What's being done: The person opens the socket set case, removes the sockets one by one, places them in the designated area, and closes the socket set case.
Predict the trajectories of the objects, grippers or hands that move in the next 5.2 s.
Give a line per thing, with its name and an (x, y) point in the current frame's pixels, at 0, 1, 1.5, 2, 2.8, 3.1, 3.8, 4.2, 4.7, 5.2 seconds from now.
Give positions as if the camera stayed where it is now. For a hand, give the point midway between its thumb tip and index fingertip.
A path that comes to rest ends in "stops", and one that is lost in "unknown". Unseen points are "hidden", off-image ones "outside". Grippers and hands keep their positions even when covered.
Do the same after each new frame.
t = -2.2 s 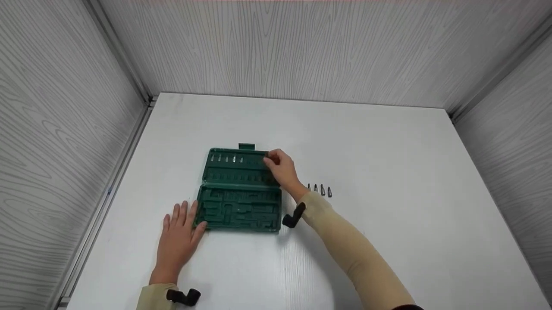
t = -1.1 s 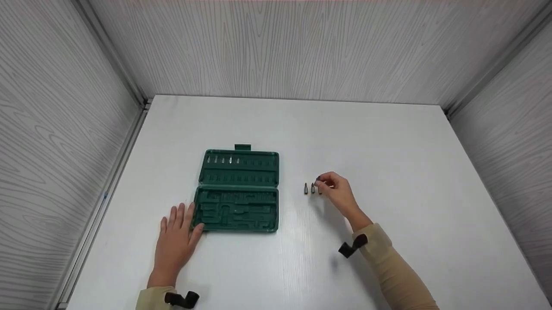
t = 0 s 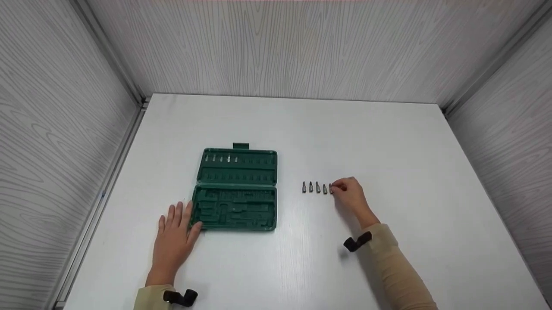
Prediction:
small metal bit socket: (236, 159) (236, 159) (236, 159) (236, 159) (236, 159) (236, 159) (236, 156) (237, 155) (248, 150) (261, 155)
right hand: (329, 183) (292, 168) (255, 164) (244, 154) (232, 152) (233, 152) (233, 153) (235, 148) (243, 149) (255, 155)

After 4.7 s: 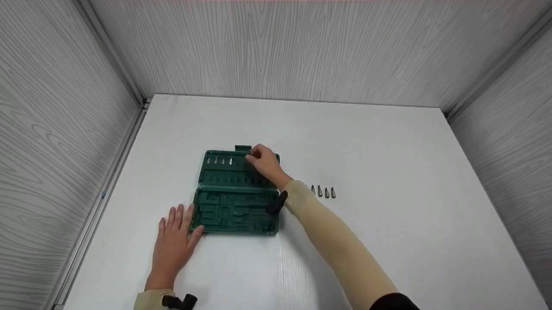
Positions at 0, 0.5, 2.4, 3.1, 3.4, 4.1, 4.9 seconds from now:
small metal bit socket: (250, 152) (263, 158) (342, 192) stops
right hand: (245, 151) (257, 158) (338, 190) (338, 188) (336, 185) (300, 181) (249, 174)

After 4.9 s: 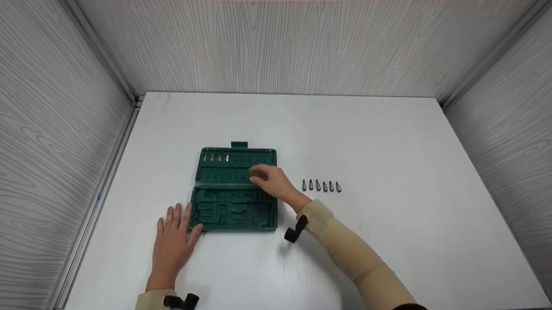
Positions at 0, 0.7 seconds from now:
right hand: (246, 171) (222, 153)

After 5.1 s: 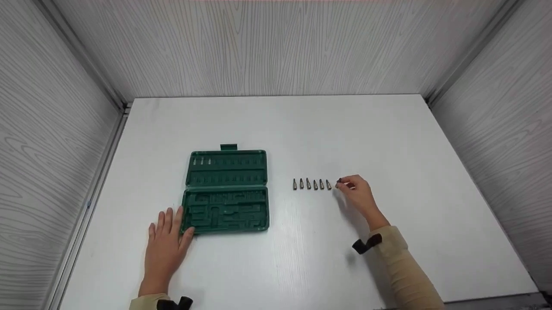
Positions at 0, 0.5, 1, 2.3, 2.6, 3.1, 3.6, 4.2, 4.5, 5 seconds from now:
right hand: (334, 179) (333, 181) (333, 179) (280, 182) (260, 184) (234, 177) (212, 166) (207, 155) stops

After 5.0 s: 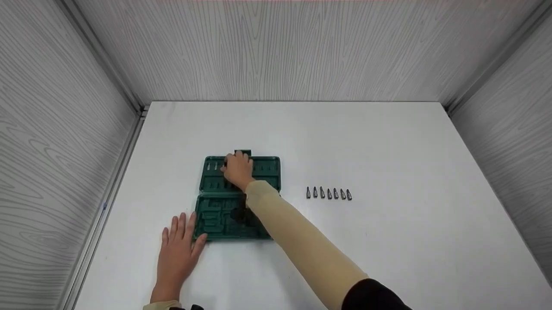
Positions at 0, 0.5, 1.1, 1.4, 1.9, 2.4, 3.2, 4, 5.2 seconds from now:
small metal bit socket: (224, 165) (225, 165) (227, 156) (232, 156) (246, 167) (265, 181) (311, 196) (360, 193) (357, 193)
right hand: (220, 161) (220, 161) (222, 155) (228, 156) (241, 166) (259, 179) (307, 194) (354, 192) (355, 186)

